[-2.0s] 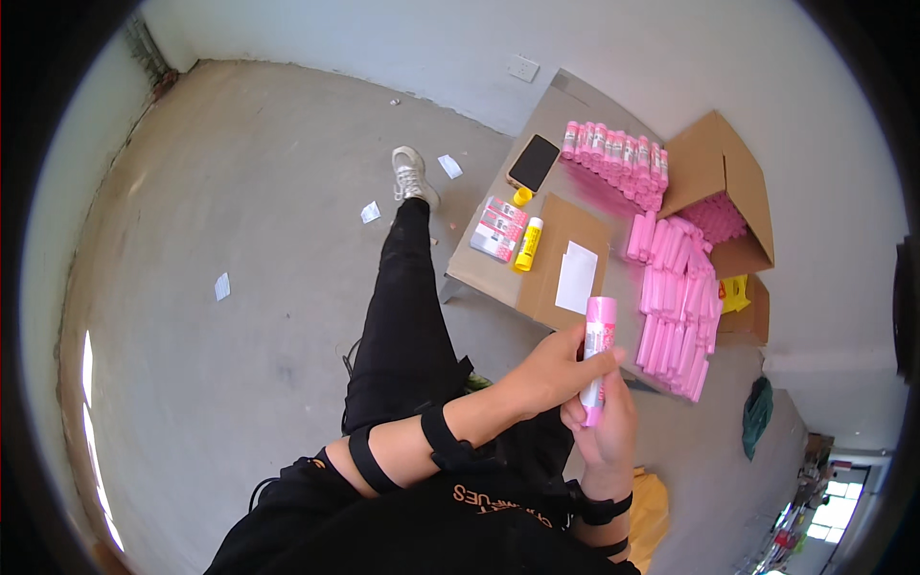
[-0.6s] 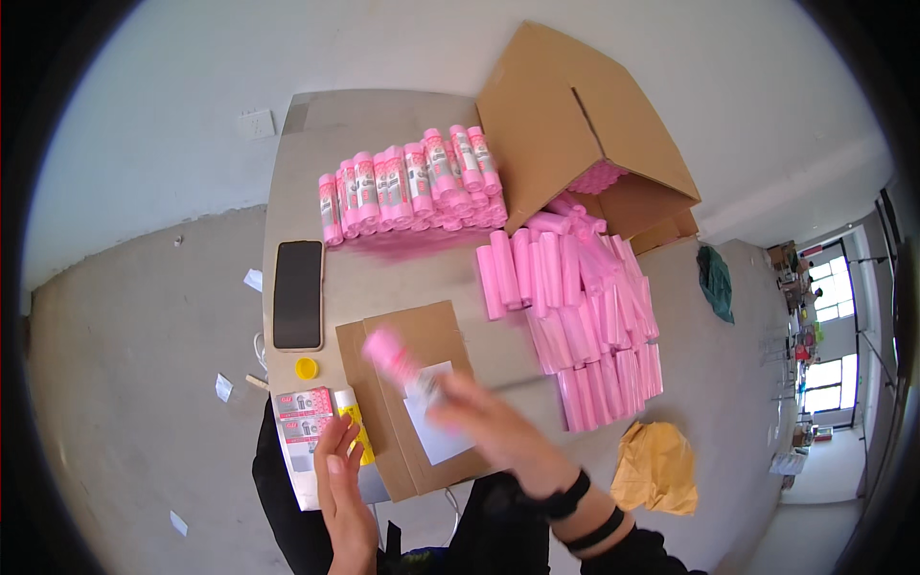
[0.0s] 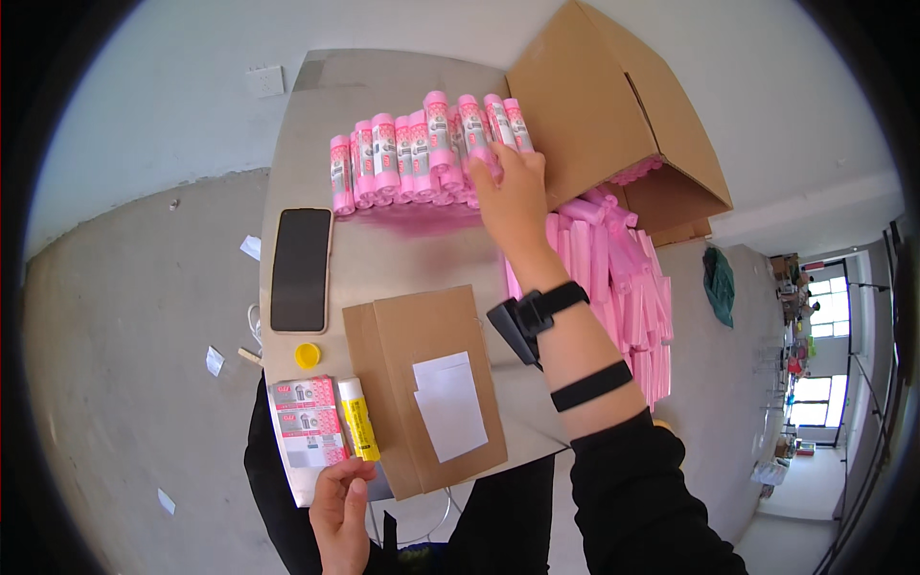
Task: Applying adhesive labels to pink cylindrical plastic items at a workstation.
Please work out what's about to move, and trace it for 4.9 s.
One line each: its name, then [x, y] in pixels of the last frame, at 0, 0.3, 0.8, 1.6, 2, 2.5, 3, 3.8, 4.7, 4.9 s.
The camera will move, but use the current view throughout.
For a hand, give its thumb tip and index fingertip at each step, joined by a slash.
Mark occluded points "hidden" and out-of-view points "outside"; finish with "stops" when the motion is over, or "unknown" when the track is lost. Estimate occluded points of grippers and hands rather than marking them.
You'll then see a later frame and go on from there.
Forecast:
black smartphone: [300, 270] [300, 270] [300, 270] [302, 262] [303, 255] [304, 219] stops
pink plastic bag roll: hidden hidden hidden hidden hidden hidden hidden [588, 236] [460, 502] [457, 513]
left hand: [357, 479]/[361, 464] [368, 482]/[365, 467] [330, 490]/[329, 476] [325, 318]/[288, 264] [326, 294]/[275, 246] [324, 252]/[274, 201] [270, 317]/[240, 272] [420, 515]/[411, 484] [445, 532]/[423, 505] [425, 523]/[418, 517]
right hand: [475, 169]/[495, 158] [508, 253]/[521, 221] [346, 213]/[317, 179] [362, 197]/[335, 179] [360, 199]/[336, 172] [344, 207]/[329, 178] [519, 294]/[536, 264] [573, 254]/[592, 244] [465, 528]/[463, 477] [500, 512]/[490, 475]

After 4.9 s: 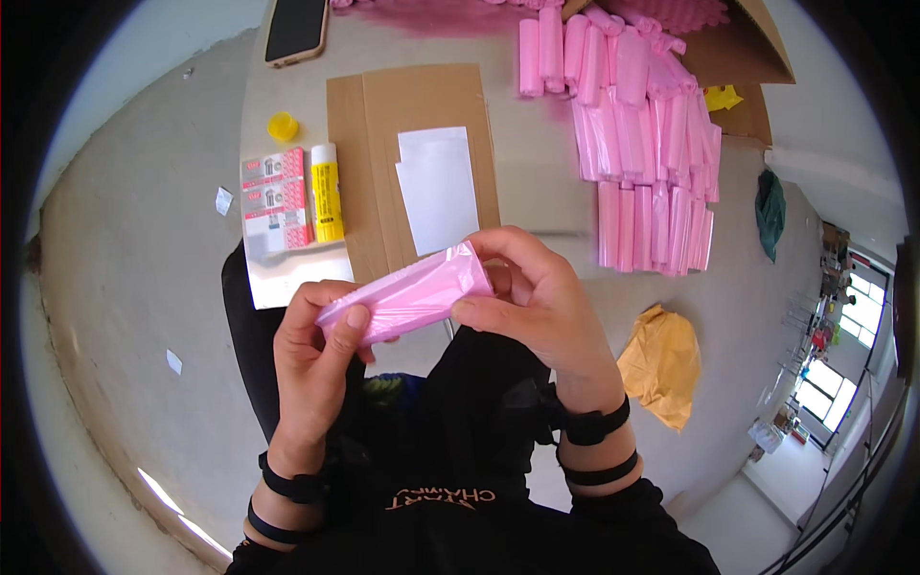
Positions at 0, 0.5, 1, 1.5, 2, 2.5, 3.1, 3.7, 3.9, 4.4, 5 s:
pink plastic bag roll: [405, 296] [418, 305] [402, 329] [379, 327] [399, 326] [412, 327] [419, 309] [437, 234] [433, 224] [442, 218] [440, 216]
left hand: [362, 308]/[359, 302] [403, 327]/[391, 304] [363, 320]/[373, 322] [324, 316]/[334, 308] [351, 310]/[366, 316] [361, 320]/[373, 325] [369, 314]/[382, 302] [406, 256]/[416, 228] [402, 245]/[413, 220] [423, 289]/[410, 259] [420, 256]/[431, 251]
right hand: [461, 300]/[460, 249] [470, 291]/[461, 276] [440, 328]/[432, 310] [411, 332]/[409, 315] [435, 325]/[436, 313] [462, 307]/[441, 315] [491, 295]/[480, 271] [492, 239]/[478, 219] [490, 221]/[469, 207] stops

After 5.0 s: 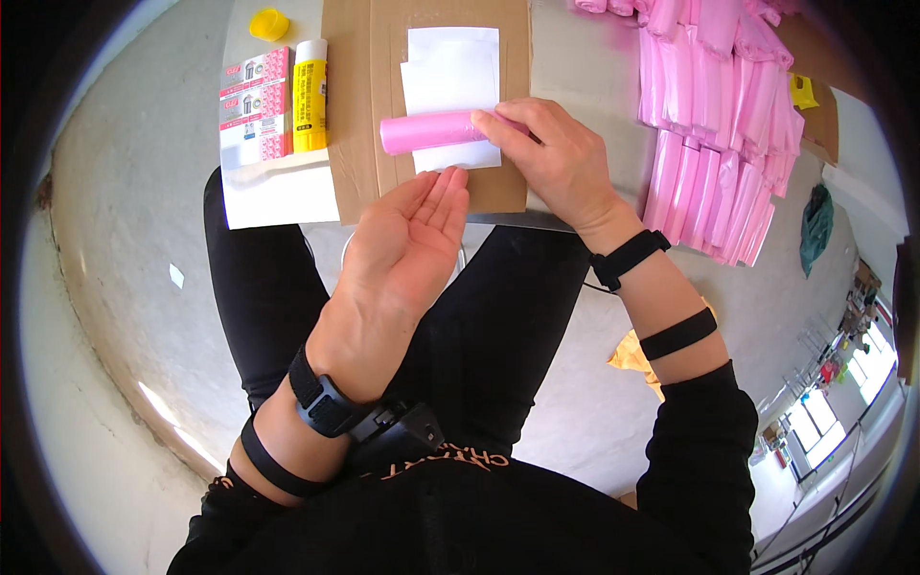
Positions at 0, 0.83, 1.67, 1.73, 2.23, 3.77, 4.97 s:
pink plastic bag roll: [451, 129] [455, 129] [461, 140] [462, 140] [458, 142] [459, 129] [414, 305]
printed paper label with white back: [453, 103] [453, 103] [458, 118] [458, 119] [457, 126] [455, 133] [403, 321]
left hand: [418, 175]/[437, 171] [425, 155]/[433, 136] [427, 156]/[423, 146] [430, 156]/[425, 145] [426, 146]/[425, 137] [435, 175]/[434, 157] [372, 321]/[372, 286]
right hand: [513, 139]/[482, 120] [504, 142]/[489, 124] [488, 168]/[492, 137] [487, 163]/[495, 134] [494, 149]/[496, 133] [485, 139]/[489, 126] [440, 302]/[447, 269]

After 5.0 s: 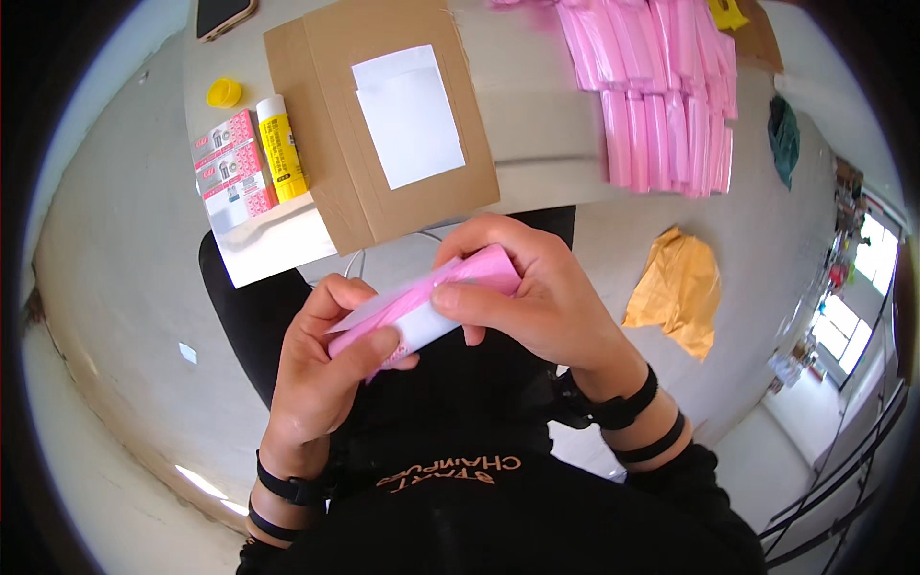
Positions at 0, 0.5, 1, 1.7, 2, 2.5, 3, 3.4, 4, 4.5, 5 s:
pink plastic bag roll: [424, 305] [402, 310] [410, 300] [408, 271] [398, 263] [400, 264] [410, 264] [412, 267] [407, 243] [437, 246] [406, 280]
printed paper label with white back: [418, 323] [398, 328] [400, 310] [399, 278] [390, 273] [392, 277] [411, 264] [414, 265] [405, 254] [431, 255] [406, 277]
left hand: [392, 329]/[383, 299] [379, 332]/[391, 297] [371, 319]/[388, 272] [370, 296]/[383, 245] [361, 291]/[371, 238] [388, 312]/[378, 248] [393, 320]/[394, 251] [395, 320]/[400, 255] [389, 305]/[391, 228] [410, 317]/[417, 249] [423, 303]/[435, 307]
right hand: [446, 294]/[445, 267] [413, 305]/[413, 274] [422, 274]/[407, 244] [419, 243]/[424, 197] [410, 227]/[414, 190] [412, 221]/[402, 187] [428, 204]/[405, 200] [425, 204]/[406, 201] [403, 206]/[405, 179] [433, 208]/[436, 190] [404, 230]/[403, 200]

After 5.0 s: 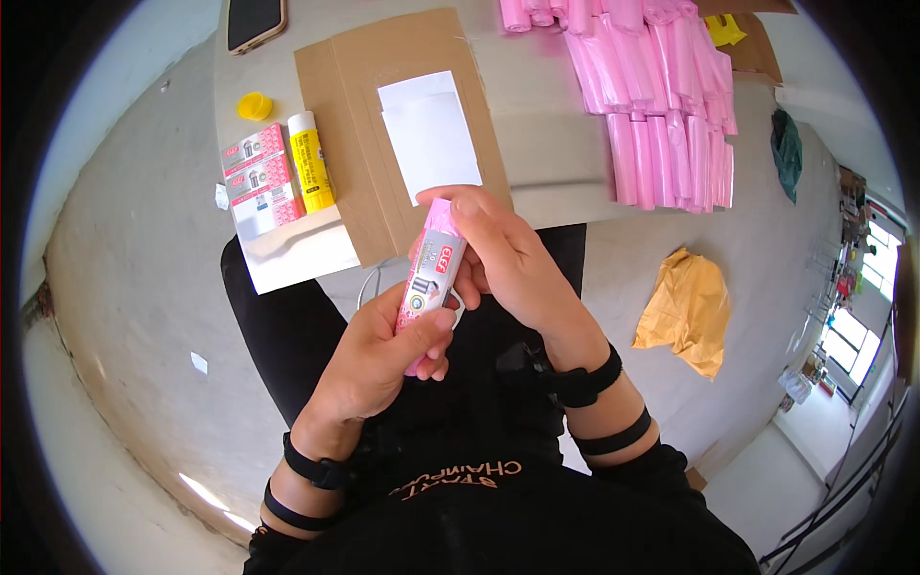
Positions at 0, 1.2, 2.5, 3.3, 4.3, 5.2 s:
pink plastic bag roll: [431, 285] [428, 245] [336, 278] [348, 282] [361, 283] [362, 276]
printed paper label with white back: [431, 282] [426, 249] [334, 276] [347, 279] [358, 282] [364, 283]
left hand: [447, 306]/[457, 312] [453, 341]/[442, 279] [308, 232]/[364, 205] [307, 234]/[369, 201] [300, 209]/[378, 216] [314, 196]/[362, 204]
right hand: [432, 236]/[429, 211] [440, 208]/[447, 162] [351, 277]/[334, 305] [361, 310]/[352, 297] [373, 332]/[367, 300] [384, 332]/[389, 271]

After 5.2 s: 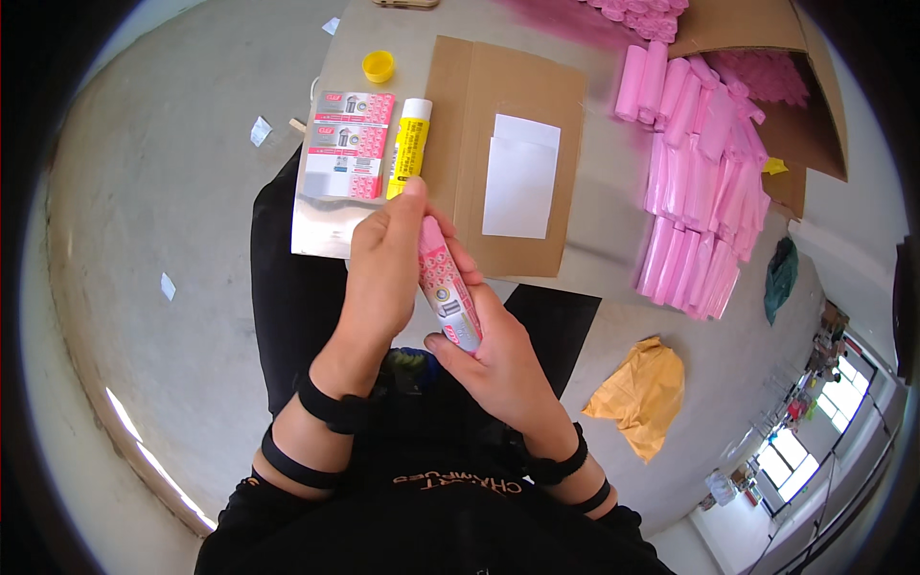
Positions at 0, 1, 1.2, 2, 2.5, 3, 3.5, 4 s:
pink plastic bag roll: [448, 287] [459, 281] [447, 274] [561, 192] outside outside outside hidden
printed paper label with white back: [448, 295] [460, 285] [448, 277] [567, 202] outside outside outside hidden
pink plastic bag roll: [631, 82] [631, 82] [631, 82] [631, 82] [631, 82] [631, 82] [612, 78] [568, 168]
left hand: [426, 191]/[453, 216] [458, 211]/[459, 209] [448, 206]/[453, 205] [343, 171]/[398, 180] [434, 262]/[448, 261] [431, 264]/[441, 264] [419, 272]/[427, 272] [497, 246]/[497, 205]
right hand: [431, 342]/[450, 286] [452, 335]/[436, 294] [463, 367]/[438, 308] [568, 252]/[543, 207] outside [621, 103]/[633, 95] [609, 94]/[620, 93] [574, 223]/[579, 182]

